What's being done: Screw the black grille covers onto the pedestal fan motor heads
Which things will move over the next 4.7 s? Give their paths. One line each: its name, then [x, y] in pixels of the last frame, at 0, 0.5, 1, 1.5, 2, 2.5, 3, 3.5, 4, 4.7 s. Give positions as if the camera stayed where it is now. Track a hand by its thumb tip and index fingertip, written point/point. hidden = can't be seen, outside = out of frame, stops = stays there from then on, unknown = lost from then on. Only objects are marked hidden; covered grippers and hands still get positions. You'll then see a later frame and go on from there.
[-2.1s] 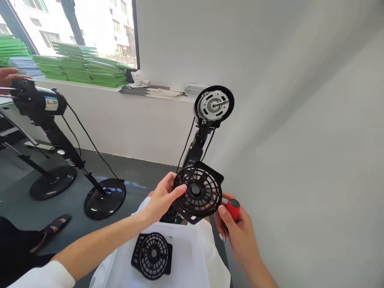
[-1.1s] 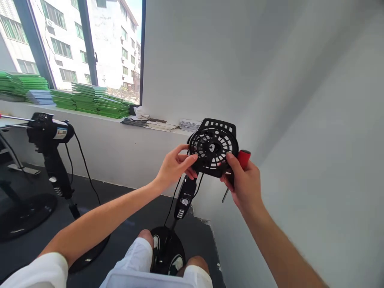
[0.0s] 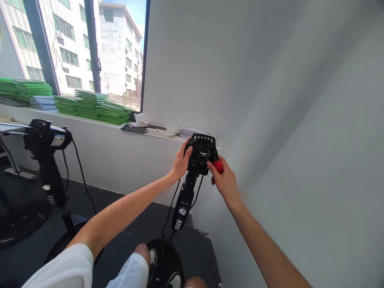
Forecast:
red-handled screwdriver: [218, 167] [217, 168] [225, 179] outside outside outside outside outside outside outside
left hand: [191, 147]/[192, 139] [194, 150]/[192, 140] [189, 154]/[185, 141] [114, 250]/[115, 259] outside outside outside outside outside outside
right hand: [207, 162]/[211, 156] [206, 162]/[209, 156] [215, 173]/[218, 166] [189, 286]/[189, 282] outside/[184, 282] outside/[184, 282] outside/[184, 282] outside/[183, 281] outside/[183, 280] outside/[185, 285]

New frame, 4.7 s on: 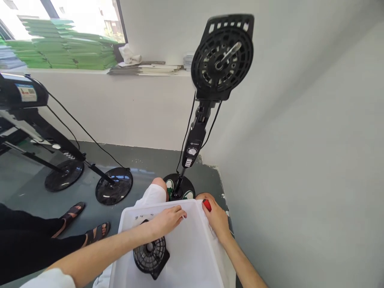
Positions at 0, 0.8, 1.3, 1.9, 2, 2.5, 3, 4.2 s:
black round grille cover: [223, 58] [223, 58] [223, 58] [237, 59] [238, 60] [237, 62] stops
red-handled screwdriver: [207, 206] [201, 221] [225, 171] [280, 59] [284, 56] [274, 55] hidden outside
left hand: [180, 217]/[185, 220] [186, 222]/[191, 193] [184, 177]/[181, 150] [236, 45]/[229, 15] [236, 47]/[233, 17] [235, 50]/[235, 18] [233, 50]/[232, 22] [232, 49]/[231, 21]
right hand: [204, 203]/[203, 200] [189, 224]/[189, 224] unknown

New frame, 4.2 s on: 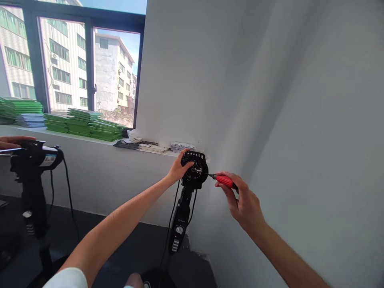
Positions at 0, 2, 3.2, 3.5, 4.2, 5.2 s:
red-handled screwdriver: [223, 179] [211, 171] [217, 174] [219, 172] [216, 174] [220, 174]
left hand: [192, 163]/[190, 150] [190, 158]/[188, 146] [189, 161]/[187, 149] [185, 157]/[187, 150] [190, 154]/[191, 151] [190, 163]/[186, 148]
right hand: [222, 184]/[221, 172] [203, 168]/[218, 174] [208, 171]/[222, 176] [212, 172]/[223, 170] stops

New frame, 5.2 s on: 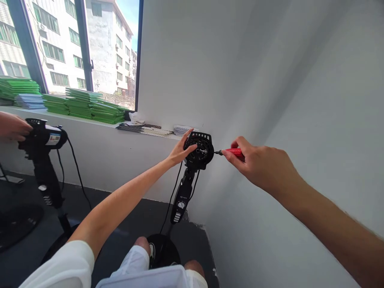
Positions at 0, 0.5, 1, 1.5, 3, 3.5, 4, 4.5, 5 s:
left hand: [198, 144]/[193, 129] [200, 159]/[196, 133] [199, 159]/[194, 131] [198, 158]/[194, 131] [197, 159]/[194, 132] [197, 159]/[194, 131] [198, 160]/[194, 131] [198, 159]/[194, 132] [192, 141]/[194, 132]
right hand: [224, 151]/[234, 151] [224, 151]/[233, 154] [224, 154]/[230, 152] [223, 147]/[232, 152] [222, 151]/[228, 150] [225, 145]/[237, 152] [223, 152]/[229, 149] [229, 144]/[241, 157] [225, 152]/[230, 151]

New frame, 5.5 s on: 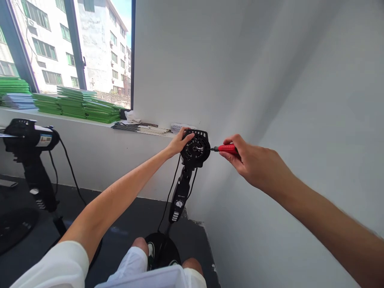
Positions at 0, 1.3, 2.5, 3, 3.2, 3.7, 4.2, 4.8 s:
red-handled screwdriver: [225, 149] hidden outside outside outside outside outside [197, 261]
small metal screw: hidden hidden hidden hidden hidden hidden outside [181, 243]
left hand: [193, 133]/[193, 130] [157, 186]/[161, 181] outside outside unknown

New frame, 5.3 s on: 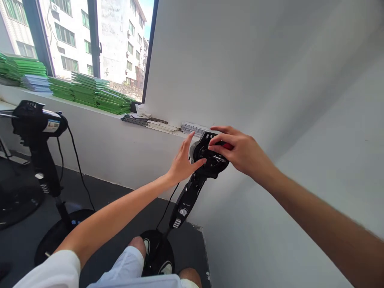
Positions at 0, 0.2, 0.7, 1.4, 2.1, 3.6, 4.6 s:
red-handled screwdriver: [224, 146] [218, 146] hidden hidden [217, 141] [220, 132] [216, 137]
left hand: [205, 162]/[195, 136] [205, 160]/[201, 138] [204, 159]/[202, 141] [204, 160]/[202, 143] [203, 160]/[207, 147] [206, 154]/[206, 154] [206, 154]/[205, 153]
right hand: [212, 146]/[212, 150] [205, 147]/[207, 152] [203, 149]/[206, 155] [205, 151]/[209, 156] [205, 152]/[205, 137] [212, 110]/[223, 136] [215, 115]/[219, 140]

